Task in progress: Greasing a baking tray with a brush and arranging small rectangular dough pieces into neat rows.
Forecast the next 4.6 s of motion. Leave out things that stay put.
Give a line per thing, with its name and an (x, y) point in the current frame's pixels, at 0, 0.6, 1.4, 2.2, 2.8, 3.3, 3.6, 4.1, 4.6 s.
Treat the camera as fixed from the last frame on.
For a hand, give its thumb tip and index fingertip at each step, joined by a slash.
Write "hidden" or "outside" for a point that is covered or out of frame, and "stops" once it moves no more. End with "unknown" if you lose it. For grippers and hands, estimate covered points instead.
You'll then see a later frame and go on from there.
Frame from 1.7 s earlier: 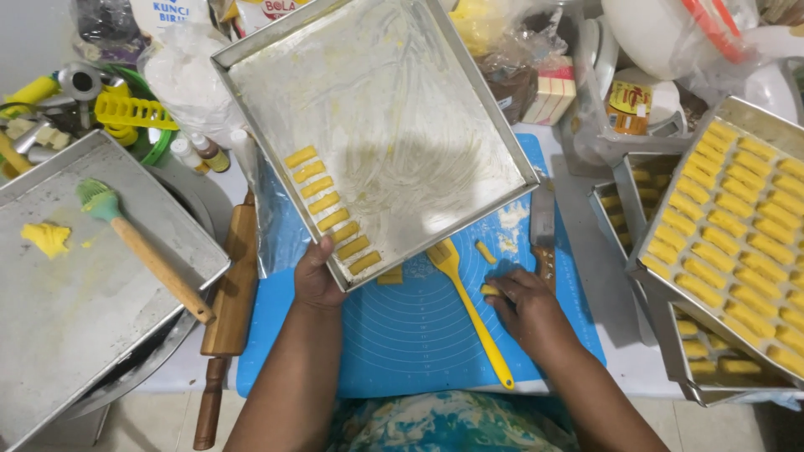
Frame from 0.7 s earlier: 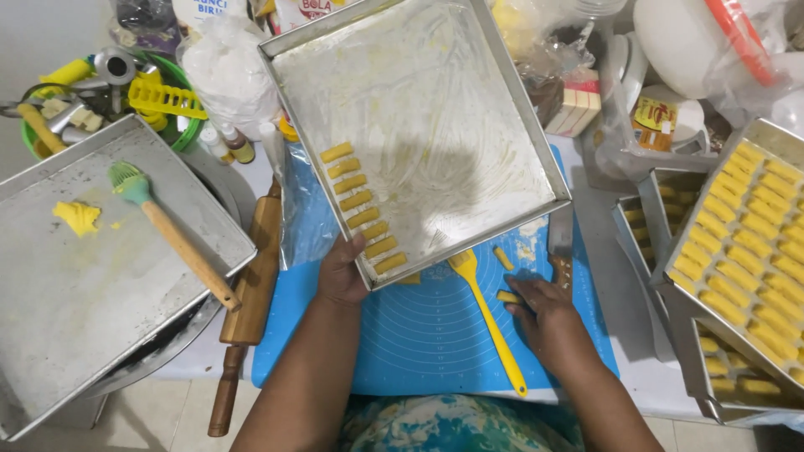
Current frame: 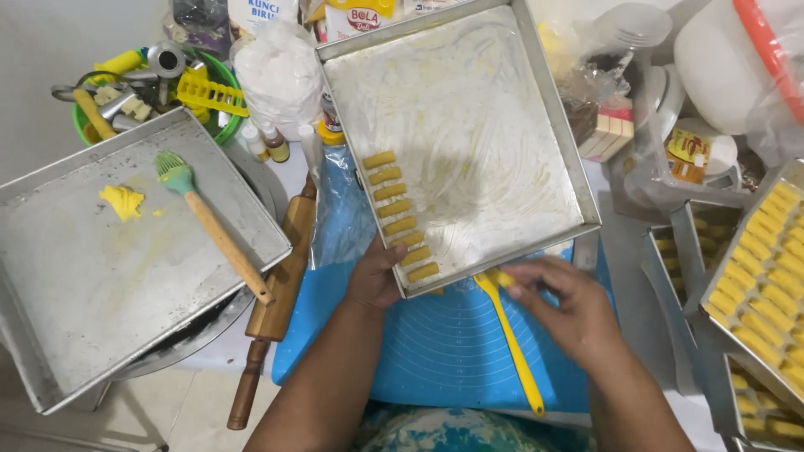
greased metal baking tray: (455, 142) (463, 148) (463, 147) (462, 149) (464, 149) (453, 142) (427, 135) (438, 137) (443, 137)
small yellow dough piece: (505, 279) (378, 138) (380, 148) (376, 145) (381, 145) (370, 143) (350, 141) (361, 142) (367, 143)
right hand: (506, 292)/(508, 269) (380, 137)/(376, 130) (384, 142)/(377, 138) (377, 143)/(376, 140) (387, 141)/(384, 141) (451, 124)/(431, 118) (576, 247)/(563, 234) (523, 283)/(528, 260) (536, 279)/(530, 267)

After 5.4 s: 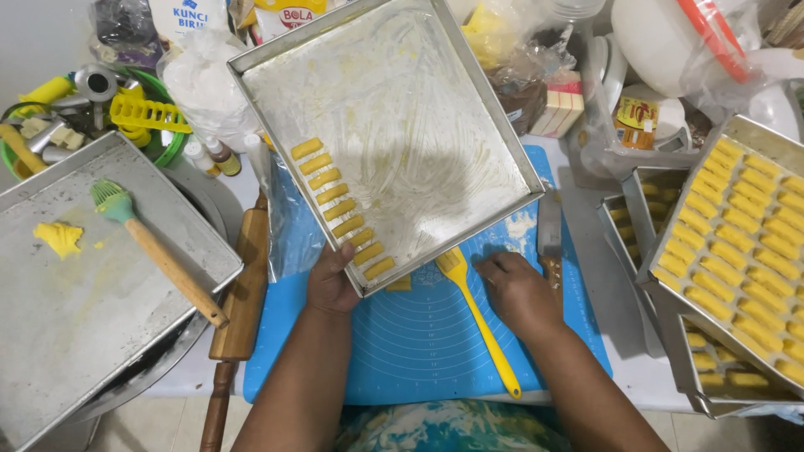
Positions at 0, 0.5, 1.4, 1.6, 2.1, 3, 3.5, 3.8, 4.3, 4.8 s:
greased metal baking tray: (384, 136) (386, 135) (393, 137) (396, 136) (404, 143) (413, 146) (412, 144) (402, 138) (361, 131) (372, 134)
small yellow dough piece: (306, 148) (308, 149) (313, 147) (314, 147) (323, 147) (326, 149) (330, 148) (318, 147) (282, 150) (292, 151)
small yellow dough piece: hidden hidden hidden hidden (428, 196) (306, 135) (314, 132) (310, 128) (270, 133) (282, 133)
left hand: (356, 242)/(360, 198) (358, 243)/(361, 198) (365, 249)/(367, 201) (366, 251)/(365, 198) (373, 254)/(369, 202) (374, 257)/(369, 202) (376, 256)/(370, 199) (364, 255)/(372, 211) (344, 242)/(348, 199) (349, 243)/(353, 197)
right hand: (486, 277)/(477, 267) (477, 269)/(479, 261) (497, 285)/(475, 265) (498, 284)/(478, 264) (430, 204)/(428, 177) (313, 133)/(311, 132) (323, 132)/(313, 133) (350, 97)/(315, 83) (474, 265)/(457, 254) (456, 269)/(441, 244)

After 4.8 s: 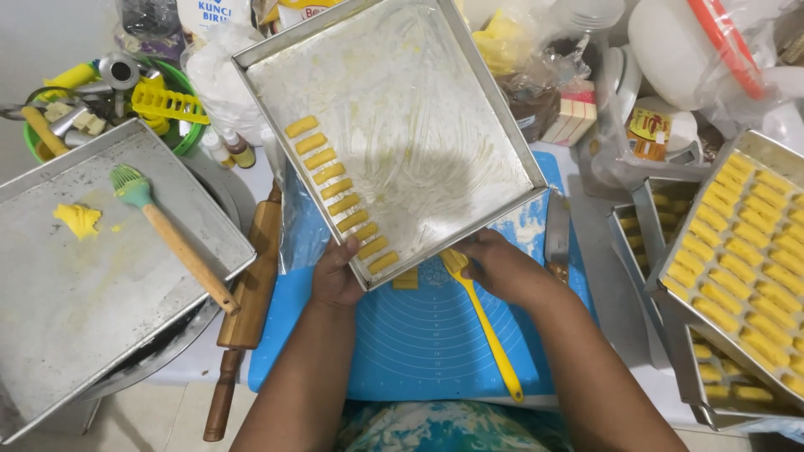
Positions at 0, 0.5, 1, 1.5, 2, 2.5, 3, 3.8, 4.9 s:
small yellow dough piece: (301, 126) (305, 125) (310, 125) (311, 125) (314, 126) stops
small yellow dough piece: (465, 253) (471, 254) (497, 254) (489, 257) (495, 280) (493, 277) (504, 288) stops
right hand: (465, 268)/(450, 243) (467, 270)/(463, 243) (518, 275)/(499, 251) (489, 263)/(495, 255) (505, 292)/(502, 273) (492, 281)/(487, 272) (509, 294)/(501, 274) (496, 296)/(489, 281) (507, 295)/(496, 267)

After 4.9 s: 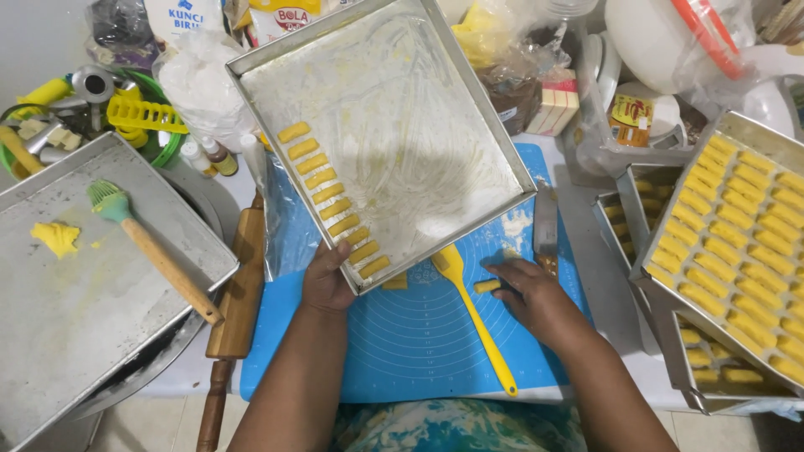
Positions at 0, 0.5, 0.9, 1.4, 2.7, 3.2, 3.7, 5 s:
greased metal baking tray: (381, 134) (383, 137) (387, 136) (405, 148) (399, 144) (352, 128) (351, 128) (366, 128)
small yellow dough piece: (303, 149) (303, 149) (305, 147) (324, 147) (319, 148) (276, 148) (276, 149) (292, 147)
small yellow dough piece: (294, 132) (294, 132) (296, 131) (316, 129) (310, 130) (263, 131) (263, 133) (281, 131)
small yellow dough piece: (487, 286) (483, 287) (480, 288) (374, 150) (301, 111) (249, 114) (251, 117) (271, 115)
small yellow dough piece: (441, 261) (441, 261) (441, 261) (441, 261) (441, 261) (441, 261) (431, 251) (488, 269)
left hand: (352, 244)/(356, 196) (355, 245)/(355, 196) (354, 248)/(361, 200) (373, 255)/(370, 200) (364, 257)/(369, 205) (346, 243)/(346, 198) stops
right hand: (496, 290)/(483, 263) (499, 299)/(469, 286) (504, 297)/(471, 282) (371, 155)/(362, 138) (313, 90)/(290, 78) (514, 213)/(494, 198) (431, 264)/(438, 250) (484, 272)/(482, 265)

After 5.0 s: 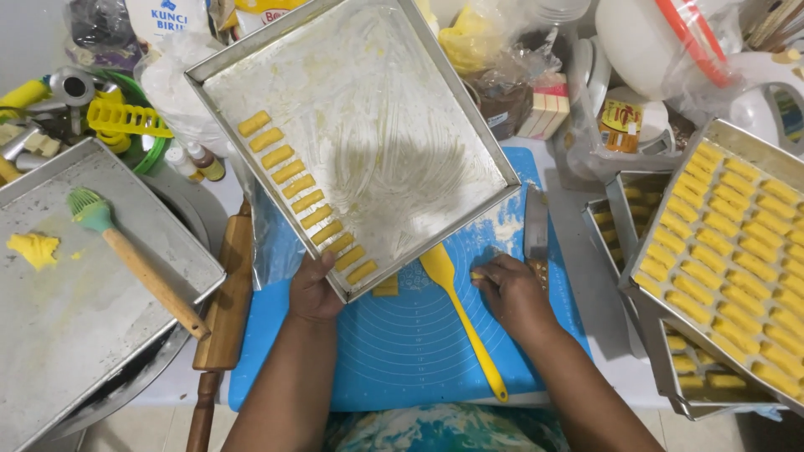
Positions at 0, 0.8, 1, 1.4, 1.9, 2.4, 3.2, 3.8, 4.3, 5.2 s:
greased metal baking tray: (353, 136) (356, 137) (358, 137) (359, 137) (360, 138) (367, 139) (380, 144) (402, 155) (400, 155) (302, 102)
small yellow dough piece: (276, 156) (282, 154) (283, 155) (284, 156) (285, 155) (290, 154) (298, 154) (317, 156) (317, 156) (212, 125)
small yellow dough piece: (265, 139) (272, 138) (273, 138) (273, 139) (276, 138) (280, 137) (288, 136) (308, 136) (309, 137) (191, 101)
small yellow dough piece: (254, 123) (262, 122) (262, 122) (263, 122) (266, 121) (270, 120) (277, 118) (299, 118) (298, 118) (168, 78)
small yellow dough piece: (477, 275) (477, 279) (471, 283) (477, 281) (485, 279) (477, 281) (475, 267) (286, 90) (283, 103) (147, 53)
left hand: (335, 252)/(341, 208) (336, 253)/(341, 206) (337, 256)/(342, 209) (337, 254)/(342, 207) (336, 252)/(342, 206) (343, 251)/(351, 206) (353, 261)/(359, 216) (360, 272)/(364, 216) (359, 273)/(363, 216) (310, 251)/(302, 190)
right hand: (473, 279)/(472, 270) (472, 286)/(468, 267) (470, 285)/(467, 273) (472, 289)/(467, 284) (502, 290)/(494, 271) (483, 290)/(464, 269) (485, 274)/(474, 250) (297, 93)/(286, 84) (289, 103)/(279, 100) (451, 322)/(453, 287)

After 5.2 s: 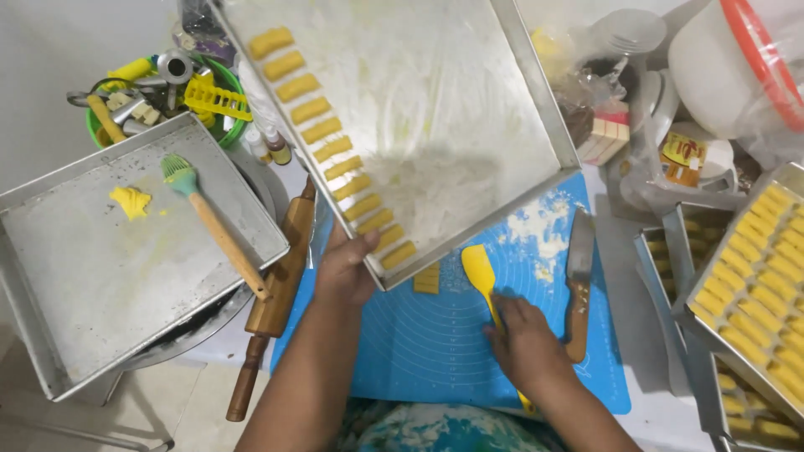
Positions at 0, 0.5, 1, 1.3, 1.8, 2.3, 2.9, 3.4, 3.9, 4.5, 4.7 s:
greased metal baking tray: (389, 98) (351, 76) (360, 77) (369, 75) (376, 80) (379, 84) (425, 109) (412, 107) (415, 108) (424, 119) (423, 121)
small yellow dough piece: (309, 109) (248, 104) (259, 102) (266, 98) (274, 100) (277, 105) (335, 119) (325, 118) (331, 120) (345, 130) (344, 131)
small yellow dough piece: (297, 87) (231, 79) (241, 75) (249, 74) (259, 75) (262, 80) (326, 100) (315, 99) (321, 101) (337, 112) (337, 113)
small yellow dough piece: (283, 64) (212, 53) (223, 50) (232, 49) (244, 50) (247, 55) (316, 79) (304, 79) (311, 83) (329, 94) (330, 96)
small yellow dough piece: (270, 41) (193, 26) (205, 24) (217, 22) (229, 25) (233, 30) (307, 60) (295, 60) (302, 64) (322, 76) (322, 78)
yellow silicone spatula: (496, 319) (514, 295) (515, 264) (503, 261) (495, 280) (492, 316) (522, 295) (520, 271) (520, 271) hidden hidden
sliced yellow dough slab: (427, 276) (427, 276) (427, 276) (427, 276) (429, 278) (425, 309) (496, 259) (503, 249) stops
left hand: (377, 234)/(371, 179) (335, 239)/(332, 179) (341, 242)/(338, 185) (345, 235)/(345, 183) (348, 238)/(347, 183) (348, 240)/(351, 188) (386, 231)/(395, 179) (376, 230)/(387, 177) (382, 227)/(387, 174) (391, 231)/(395, 183) (390, 233)/(393, 183)
right hand: (488, 327)/(493, 294) (516, 303)/(501, 282) (487, 251)/(480, 236) (480, 254)/(468, 242) (477, 279)/(461, 268) (476, 318)/(459, 308) (522, 299)/(522, 281) (419, 256)/(426, 241) (419, 280)/(423, 250) (446, 284)/(442, 257) (444, 275)/(437, 251)

